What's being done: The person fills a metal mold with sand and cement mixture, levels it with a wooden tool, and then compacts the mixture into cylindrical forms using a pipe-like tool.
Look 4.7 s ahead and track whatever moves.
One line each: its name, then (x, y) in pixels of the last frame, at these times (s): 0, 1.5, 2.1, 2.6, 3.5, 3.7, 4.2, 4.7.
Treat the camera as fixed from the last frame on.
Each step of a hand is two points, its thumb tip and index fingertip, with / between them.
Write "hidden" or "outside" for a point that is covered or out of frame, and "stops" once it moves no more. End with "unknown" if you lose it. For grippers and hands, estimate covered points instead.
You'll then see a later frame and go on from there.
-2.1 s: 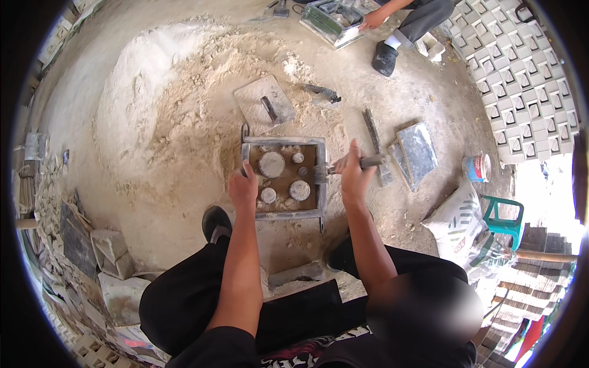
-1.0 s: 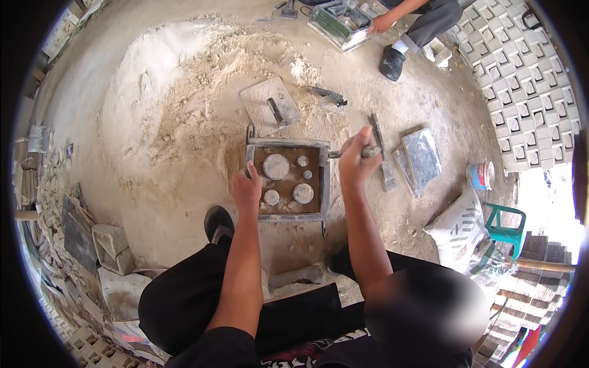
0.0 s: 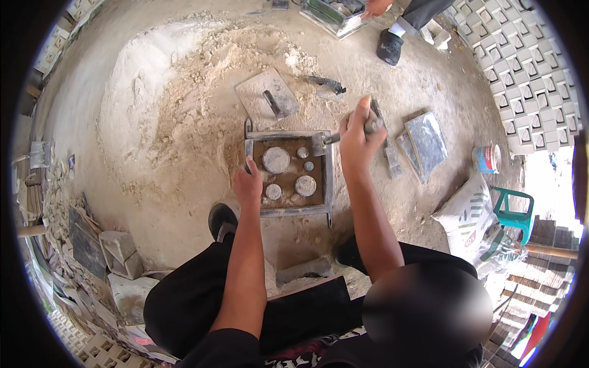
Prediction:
metal tamper with pipe handle and flat head: (350, 133) (341, 136) (343, 135) (347, 144) (351, 143) (352, 141) (352, 145) (332, 131)
right hand: (359, 99)/(350, 128) (341, 114)/(342, 137) (340, 111)/(338, 135) (346, 122)/(343, 144) (349, 119)/(348, 137) (349, 116)/(348, 134) (345, 124)/(343, 144) (326, 113)/(323, 131)

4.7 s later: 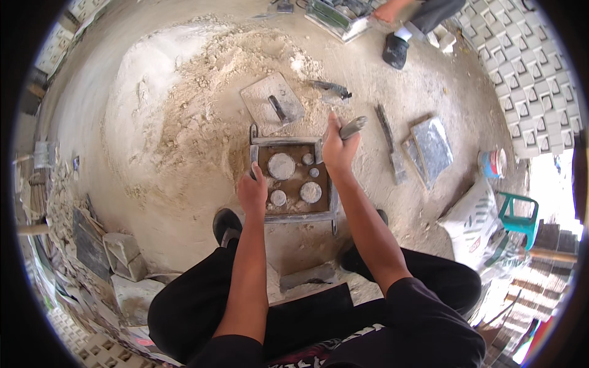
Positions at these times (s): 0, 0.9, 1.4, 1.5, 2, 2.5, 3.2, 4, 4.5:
metal tamper with pipe handle and flat head: (338, 137) (357, 147) (364, 151) (350, 147) (353, 148) (355, 150) (350, 143) (359, 161) (354, 170)
right hand: (331, 119)/(328, 137) (347, 121)/(343, 141) (358, 127)/(356, 149) (351, 127)/(350, 149) (350, 128)/(349, 145) (348, 125)/(346, 142) (350, 119)/(348, 140) (357, 137)/(357, 159) (353, 147)/(352, 171)

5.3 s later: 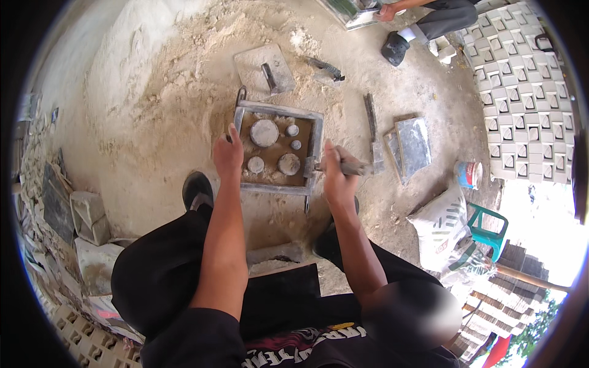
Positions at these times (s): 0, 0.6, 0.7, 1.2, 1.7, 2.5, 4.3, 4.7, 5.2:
metal tamper with pipe handle and flat head: (337, 167) (347, 182) (331, 183) (330, 183) (340, 181) (345, 134) (314, 101) (326, 107) (306, 108)
right hand: (330, 146)/(329, 168) (344, 158)/(339, 182) (334, 160)/(332, 182) (340, 159)/(336, 183) (349, 156)/(341, 178) (354, 109)/(353, 131) (313, 80)/(314, 103) (329, 81)/(328, 105) (308, 81)/(308, 104)

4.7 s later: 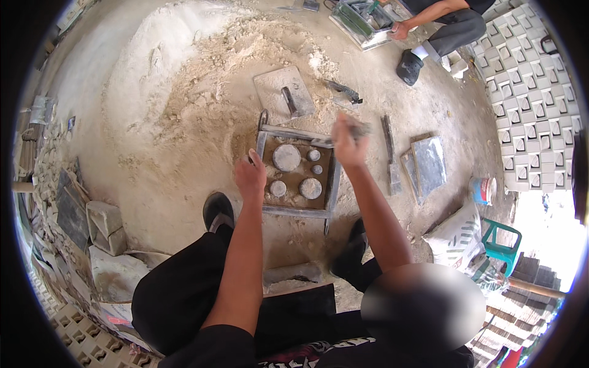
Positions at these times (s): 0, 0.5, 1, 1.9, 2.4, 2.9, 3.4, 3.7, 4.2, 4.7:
metal tamper with pipe handle and flat head: (342, 136) (323, 138) (311, 133) (286, 121) (277, 120) (303, 123) (288, 119) (282, 116) (289, 117) (301, 121)
right hand: (345, 111)/(344, 134) (325, 111)/(325, 134) (304, 109)/(305, 126) (272, 102)/(278, 124) (263, 110)/(272, 129) (291, 111)/(295, 132) (285, 101)/(287, 122) (267, 106)/(271, 123) (277, 106)/(281, 124) (293, 104)/(298, 124)

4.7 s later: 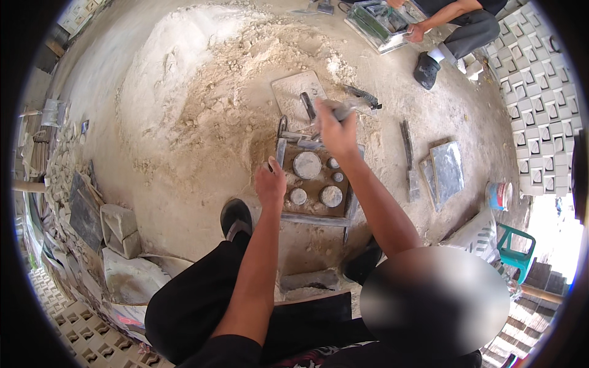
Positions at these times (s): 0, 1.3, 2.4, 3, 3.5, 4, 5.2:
metal tamper with pipe handle and flat head: (327, 126) (366, 134) (384, 150) (353, 139) (331, 141) (325, 144) (359, 146)
right hand: (319, 108)/(324, 130) (359, 115)/(363, 138) (384, 128)/(386, 150) (340, 113)/(346, 137) (314, 117)/(317, 139) (317, 113)/(319, 139) (347, 127)/(359, 148)

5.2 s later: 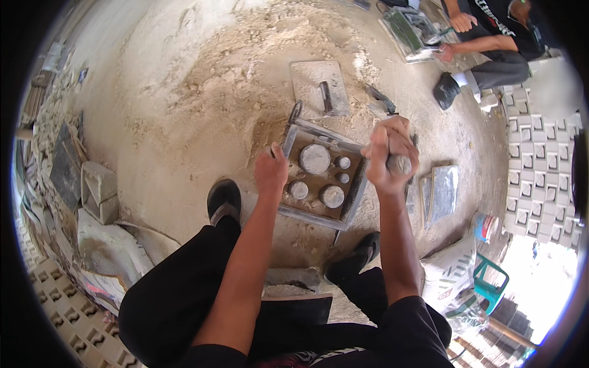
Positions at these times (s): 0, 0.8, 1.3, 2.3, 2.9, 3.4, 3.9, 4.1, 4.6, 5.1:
metal tamper with pipe handle and flat head: (384, 156) (404, 171) (406, 166) (327, 143) (331, 142) (335, 141) (331, 167) (332, 175) (313, 218) (313, 220)
left hand: (277, 145)/(276, 156) (274, 144)/(272, 155) (274, 143)/(271, 152) (271, 146)/(275, 156) (271, 145)/(276, 157) (271, 145)/(275, 161) (266, 146)/(272, 157) (260, 151)/(271, 159) (271, 149)/(280, 161) (270, 154)/(278, 164)
right hand: (375, 133)/(383, 158) (392, 149)/(402, 170) (426, 147)/(413, 169) (359, 124)/(334, 149) (342, 108)/(342, 141) (339, 111)/(340, 136) (332, 139)/(333, 166) (322, 149)/(325, 178) (299, 192)/(299, 210) (304, 201)/(306, 221)

